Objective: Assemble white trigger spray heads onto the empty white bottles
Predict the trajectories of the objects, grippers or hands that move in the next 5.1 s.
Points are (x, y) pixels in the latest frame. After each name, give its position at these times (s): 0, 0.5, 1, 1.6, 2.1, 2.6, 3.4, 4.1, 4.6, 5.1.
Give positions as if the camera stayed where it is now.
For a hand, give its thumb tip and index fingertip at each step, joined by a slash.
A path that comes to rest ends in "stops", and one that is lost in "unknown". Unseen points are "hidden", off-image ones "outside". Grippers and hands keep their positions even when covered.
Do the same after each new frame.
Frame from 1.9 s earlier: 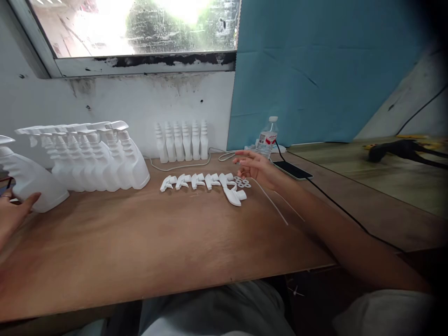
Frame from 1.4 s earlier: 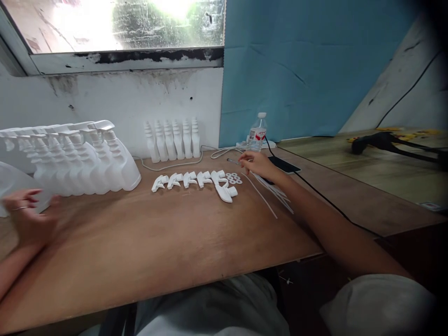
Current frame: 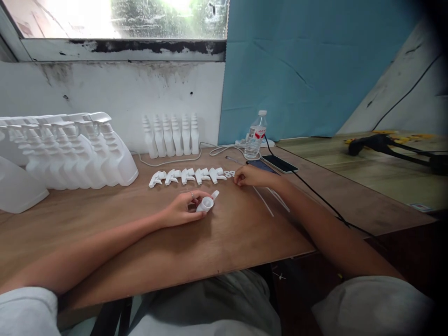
thin white dip tube: hidden hidden hidden hidden hidden (260, 191) (231, 148) (226, 151) (211, 154) (205, 153)
small white ring gasket: (234, 177) (227, 176) (204, 200) hidden hidden hidden hidden hidden hidden hidden
left hand: (207, 213)/(213, 201) (208, 213)/(208, 201) (206, 211)/(203, 197) (204, 210)/(203, 205) (204, 211)/(204, 200) stops
right hand: (240, 185)/(235, 187) (228, 180)/(228, 180) (212, 201)/(206, 205) (211, 205)/(206, 204) (229, 180)/(235, 186) (255, 191)/(258, 192) (215, 179)/(214, 176) (205, 196)/(209, 200) (204, 197)/(205, 197) unknown

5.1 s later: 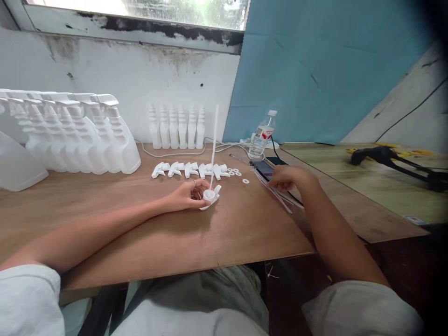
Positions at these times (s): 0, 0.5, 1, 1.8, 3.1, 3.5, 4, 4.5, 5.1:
white trigger spray head: (211, 197) (211, 196) (211, 197) (215, 190) (306, 148) (349, 132) (310, 111) (243, 123) (228, 115)
white plastic bottle: (155, 128) (155, 128) (155, 128) (155, 128) (164, 104) (185, 128) (216, 146) (232, 175) (233, 174)
thin white dip tube: (214, 147) (214, 149) (213, 150) (226, 142) (246, 125) (258, 122) (260, 132) hidden hidden
left hand: (210, 205)/(211, 194) (211, 204)/(211, 194) (210, 204)/(211, 194) (221, 187)/(220, 168) (157, 122)/(156, 109) (171, 142)/(176, 130) (194, 162)/(201, 148) (211, 184)/(213, 168) (227, 113)/(229, 112)

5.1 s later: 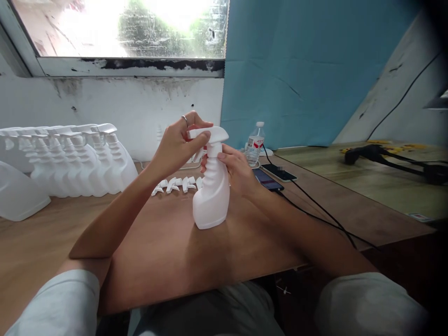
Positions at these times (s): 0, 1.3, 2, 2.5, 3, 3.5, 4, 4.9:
white trigger spray head: (212, 136) (216, 141) (217, 142) (227, 142) (229, 143) (198, 146) outside outside
white plastic bottle: (212, 194) (210, 198) (211, 199) (220, 200) (221, 200) (201, 207) (26, 193) (28, 190)
left hand: (211, 135)/(213, 134) (212, 141)/(214, 139) (215, 139)/(213, 139) (224, 140)/(227, 134) (206, 161)/(208, 143) (190, 219)/(189, 203) (29, 205)/(9, 200) unknown
right hand: (217, 154)/(212, 153) (212, 156)/(213, 149) (215, 155)/(212, 157) (215, 164)/(215, 159) (215, 171)/(211, 166) (207, 180)/(194, 158) (235, 173)/(233, 168) (242, 189)/(238, 190)

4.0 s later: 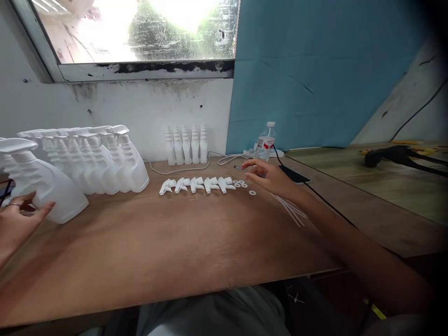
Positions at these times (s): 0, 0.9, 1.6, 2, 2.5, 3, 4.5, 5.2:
white trigger spray head: (167, 186) (167, 186) (169, 186) (166, 191) (197, 215) stops
thin white dip tube: hidden hidden hidden hidden hidden hidden (279, 203) (224, 176)
small white ring gasket: (252, 192) (251, 192) (247, 191) (234, 199) (199, 202) hidden hidden hidden
right hand: (245, 174)/(243, 169) (251, 191)/(248, 191) (251, 192)/(246, 194) (235, 199)/(231, 202) (206, 202)/(199, 206) (209, 216)/(202, 218) (274, 202)/(277, 201) (220, 202)/(222, 201)

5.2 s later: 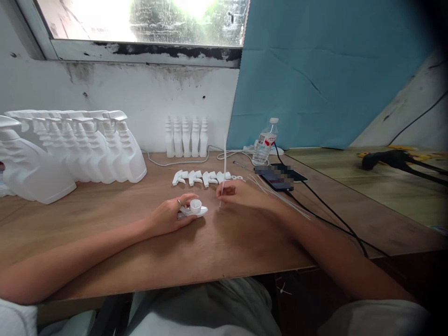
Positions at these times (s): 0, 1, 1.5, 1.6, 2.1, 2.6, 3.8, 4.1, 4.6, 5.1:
white trigger spray head: (195, 209) (196, 210) (196, 210) (194, 204) (238, 160) (303, 126) (273, 129) (233, 131) (215, 124) (217, 126)
white plastic bottle: (169, 138) (169, 138) (169, 138) (169, 138) (169, 137) (167, 130) (205, 164) (216, 183) (211, 181) (211, 182)
thin white dip tube: (224, 170) (215, 153) (203, 158) (188, 167) (210, 153) (239, 134) (243, 148) hidden hidden hidden
left hand: (195, 216)/(196, 199) (195, 217)/(200, 199) (195, 214)/(195, 191) (198, 203)/(193, 182) (176, 141)/(167, 131) (167, 147)/(163, 135) (190, 177)/(194, 159) (201, 201)/(206, 180) (203, 118)/(207, 107) (214, 124)/(218, 117)
right hand: (218, 196)/(220, 195) (195, 197)/(203, 201) (195, 198)/(199, 196) (201, 214)/(196, 188) (236, 167)/(236, 155) (291, 136)/(289, 128) (264, 142)/(260, 132) (228, 148)/(226, 144) (217, 135)/(209, 136) (211, 141)/(210, 138)

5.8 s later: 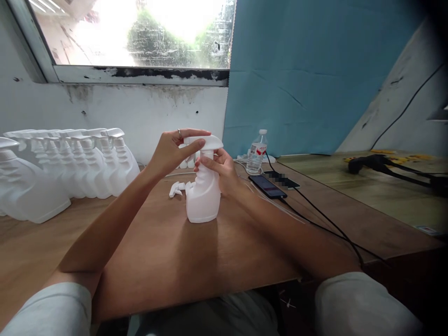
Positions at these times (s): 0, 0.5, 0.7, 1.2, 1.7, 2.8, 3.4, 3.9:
white trigger spray head: (208, 144) (207, 144) (205, 144) (205, 145) (208, 145) (8, 147) (12, 145) (12, 145)
white plastic bottle: (203, 193) (203, 193) (201, 193) (202, 195) (205, 196) (55, 193) (45, 190) (45, 190)
left hand: (207, 142)/(210, 136) (205, 142)/(209, 136) (205, 143)/(207, 136) (204, 142)/(207, 136) (206, 141)/(210, 136) (59, 209)/(41, 210) (47, 204)/(30, 194) (172, 204)/(174, 194)
right hand: (207, 156)/(207, 152) (205, 155)/(205, 157) (207, 154)/(204, 154) (201, 155)/(206, 157) (198, 168)/(195, 162) (220, 183)/(216, 171) (235, 186)/(231, 188) (232, 201)/(234, 202)

